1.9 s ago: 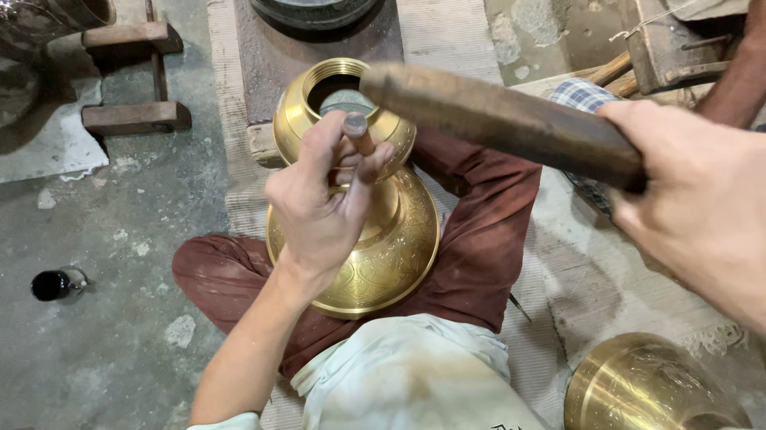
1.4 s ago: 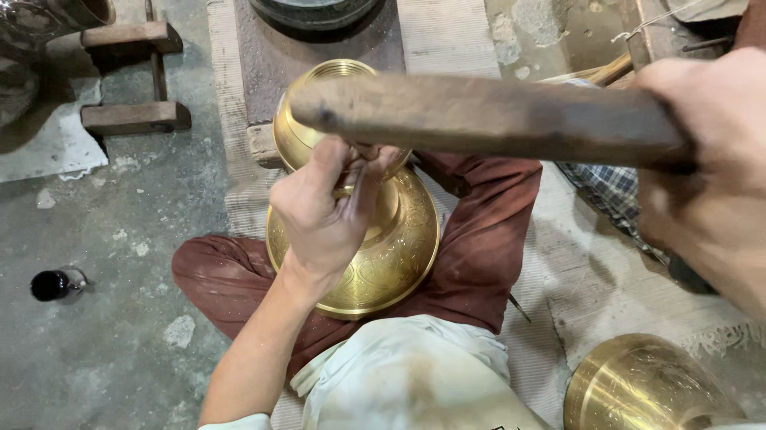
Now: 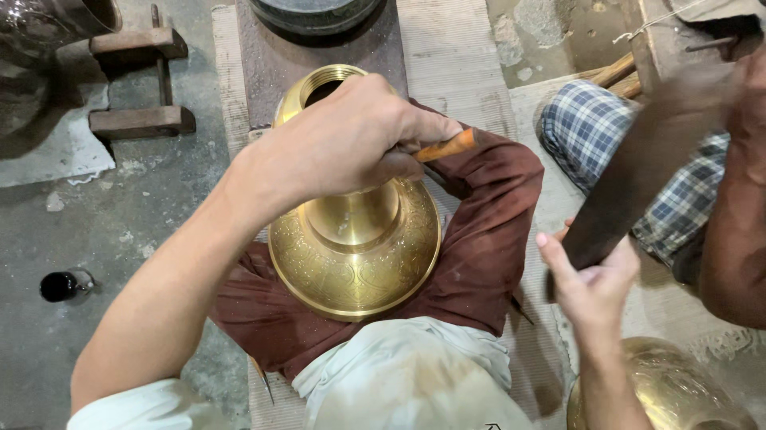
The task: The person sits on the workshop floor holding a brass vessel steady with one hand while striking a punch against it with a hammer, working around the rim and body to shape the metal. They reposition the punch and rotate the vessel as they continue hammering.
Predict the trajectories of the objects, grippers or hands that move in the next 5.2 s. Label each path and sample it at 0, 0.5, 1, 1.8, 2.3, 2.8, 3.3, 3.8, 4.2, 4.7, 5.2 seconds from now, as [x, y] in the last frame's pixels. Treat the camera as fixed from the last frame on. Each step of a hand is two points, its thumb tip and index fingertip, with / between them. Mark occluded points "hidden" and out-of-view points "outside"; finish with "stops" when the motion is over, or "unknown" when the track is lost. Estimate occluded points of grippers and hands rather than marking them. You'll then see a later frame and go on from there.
orange-handled punch: [438, 149] [447, 167] [445, 136] [450, 145] [422, 136] [446, 163] [454, 191] [451, 196] [451, 197] [440, 134] [449, 145]
dark wooden mallet stick: [634, 173] [622, 227] [502, 219] [575, 183] [493, 190] [572, 207] [530, 231] [598, 249] [582, 260] [538, 225] [619, 178]
left hand: [416, 174]/[463, 128] [419, 186]/[476, 157] [420, 157]/[469, 120] [420, 166]/[475, 126] [411, 172]/[431, 110] [415, 181]/[464, 150] [420, 192]/[462, 180] [410, 203]/[450, 191] [411, 198]/[451, 188] [416, 171]/[456, 113] [419, 167]/[470, 125]
right hand: [541, 232]/[569, 220] [503, 261]/[527, 250] [479, 268]/[498, 253] [533, 231]/[555, 209] [513, 244]/[518, 206] [548, 239]/[568, 227] [513, 267]/[537, 258] [508, 267]/[525, 270] [519, 264]/[534, 265] [503, 267]/[523, 253] [535, 239]/[562, 218]

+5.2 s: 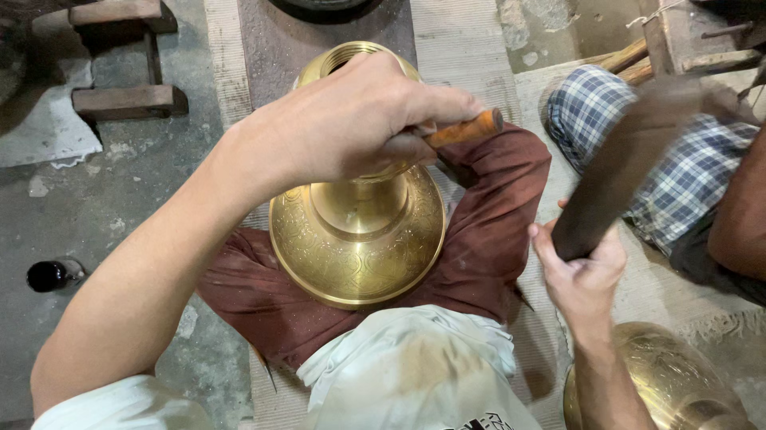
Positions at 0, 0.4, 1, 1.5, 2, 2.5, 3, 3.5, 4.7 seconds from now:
orange-handled punch: [460, 131] [458, 143] [436, 131] [434, 142] [430, 120] [459, 131] [439, 129] [414, 123] [423, 118]
dark wooden mallet stick: [622, 167] [665, 162] [727, 126] [724, 130] [583, 158] [653, 177] [659, 131] [663, 86] [613, 104]
left hand: [427, 154]/[483, 111] [433, 168]/[493, 125] [423, 157]/[446, 112] [413, 163]/[442, 123] [418, 147]/[442, 107] [431, 162]/[487, 104] [417, 154]/[462, 110] [417, 147]/[411, 96] [422, 148]/[423, 89]
right hand: [536, 227]/[564, 207] [560, 212]/[594, 201] [636, 180]/[673, 158] [639, 195]/[659, 187] [611, 204]/[636, 180] [545, 213]/[572, 202] [605, 202]/[643, 178] [654, 153]/[695, 98] [672, 173]/[701, 130]

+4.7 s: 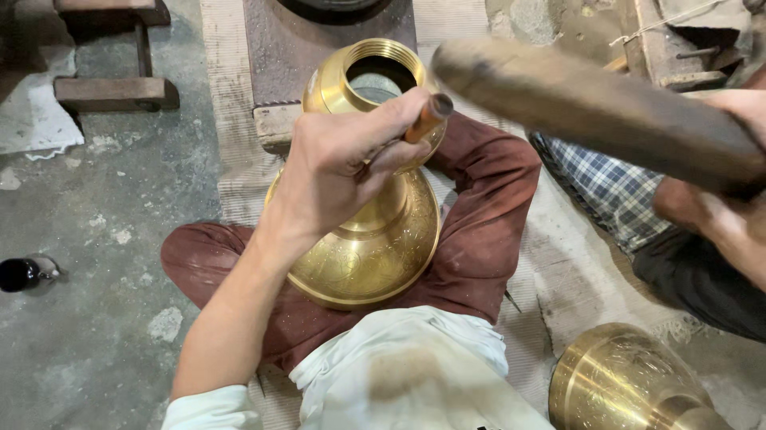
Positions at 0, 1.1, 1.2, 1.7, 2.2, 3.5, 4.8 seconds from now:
orange-handled punch: [425, 121] [459, 122] [460, 121] [472, 147] [437, 126] [466, 200] [306, 12]
dark wooden mallet stick: [598, 116] [496, 212] [490, 205] [601, 207] [532, 171] [539, 245] [589, 181]
left hand: [423, 150]/[428, 92] [434, 163]/[488, 97] [433, 159]/[487, 100] [435, 165]/[499, 127] [422, 155]/[447, 107] [444, 184]/[491, 195] [355, 28]/outside
right hand: [651, 182]/[677, 143] [494, 261]/[512, 239] [491, 258]/[505, 228] [549, 230]/[574, 218] [559, 225]/[574, 197] [524, 258]/[540, 259] [486, 237]/[511, 225]

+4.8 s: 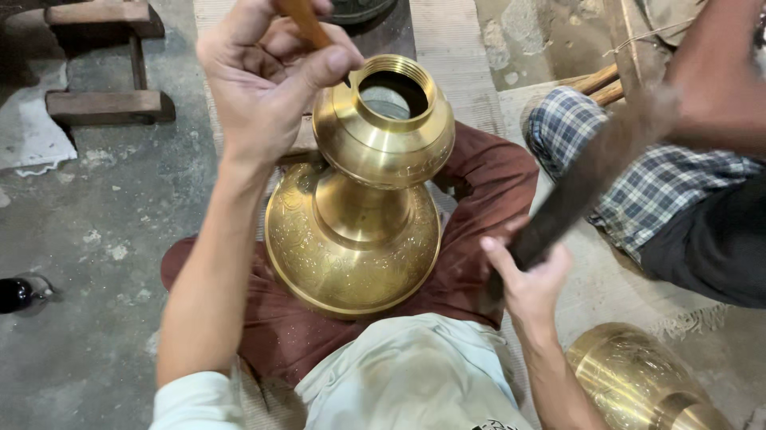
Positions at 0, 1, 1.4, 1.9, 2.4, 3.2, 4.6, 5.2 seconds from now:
engraved brass vessel: [365, 197] [372, 199] [411, 217] stops
orange-handled punch: [309, 26] [238, 62] [309, 53] [464, 116] [461, 129] [459, 139] [460, 141] [447, 134]
dark wooden mallet stick: [584, 185] [484, 85] [500, 100] [471, 179] [547, 146] [685, 117] [618, 129] [569, 124]
left hand: [357, 41]/outside [260, 59]/[233, 38] [351, 78]/[322, 35] [446, 152]/[477, 91] [443, 157]/[478, 110] [424, 168]/[450, 119] [436, 168]/[478, 123] [422, 165]/[455, 108]
right hand: [485, 242]/[509, 229] [424, 181]/[444, 132] [466, 188]/[473, 159] [472, 225]/[484, 191] [545, 191]/[570, 159] [619, 162]/[622, 135] [552, 197]/[582, 162] [603, 174]/[617, 133]

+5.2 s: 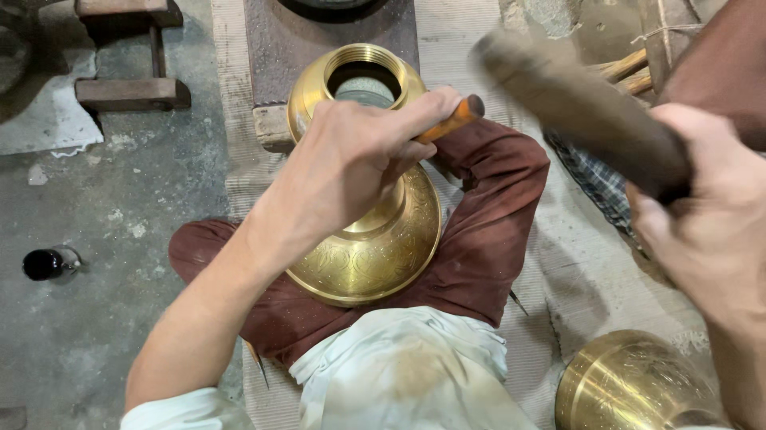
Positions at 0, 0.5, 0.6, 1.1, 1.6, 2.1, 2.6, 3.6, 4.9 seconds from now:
orange-handled punch: [446, 123] [414, 132] [407, 133] [366, 155] [421, 124] [457, 140] [470, 172] [468, 139] [469, 172]
dark wooden mallet stick: [583, 113] [660, 84] [547, 132] [546, 84] [713, 88] [679, 195] [537, 238] [586, 172] [543, 213]
left hand: [421, 154]/[453, 96] [416, 145]/[406, 103] [410, 149]/[395, 112] [400, 144]/[364, 135] [421, 144]/[423, 96] [437, 157]/[487, 125] [426, 177]/[476, 167] [432, 163]/[497, 118] [432, 176]/[487, 165]
right hand: [619, 168]/[634, 124] [656, 150]/[650, 90] [657, 161]/[632, 106] [675, 131]/[638, 78] [660, 147]/[644, 99] [592, 201]/[628, 175] [516, 244]/[542, 233] [537, 212]/[567, 193] [534, 247]/[553, 239]

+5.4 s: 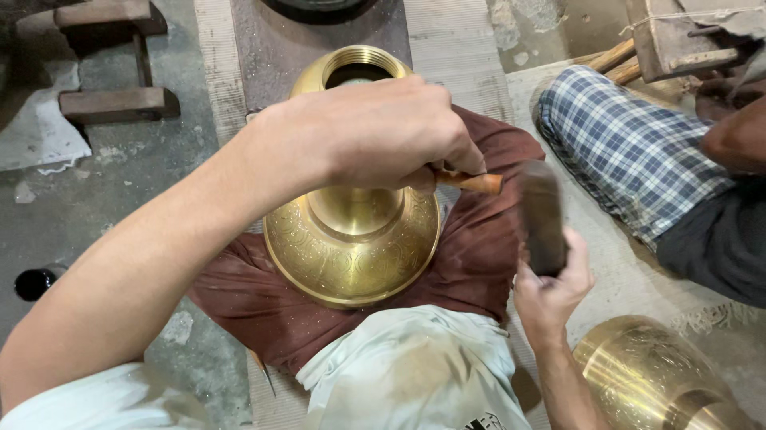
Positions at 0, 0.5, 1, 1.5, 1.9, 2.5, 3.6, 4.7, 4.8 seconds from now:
orange-handled punch: [467, 182] [465, 188] [464, 191] [458, 161] [456, 132] [452, 133] [428, 138] [459, 147] [456, 147]
dark wooden mallet stick: [542, 220] [594, 249] [525, 235] [533, 227] [521, 190] [666, 153] [547, 150] [675, 152] [579, 154]
left hand: [422, 181]/[477, 174] [427, 187]/[470, 185] [421, 192]/[476, 187] [435, 180]/[479, 153] [427, 165]/[482, 115] [419, 161]/[468, 108] [416, 163]/[440, 119] [427, 165]/[478, 130] [421, 162]/[467, 133]
right hand: [520, 243]/[541, 233] [516, 250]/[535, 246] [516, 248]/[535, 243] [516, 246]/[538, 235] [510, 229]/[527, 199] [579, 184]/[616, 156] [602, 184]/[614, 157] [580, 186]/[616, 166] [597, 183]/[617, 166]

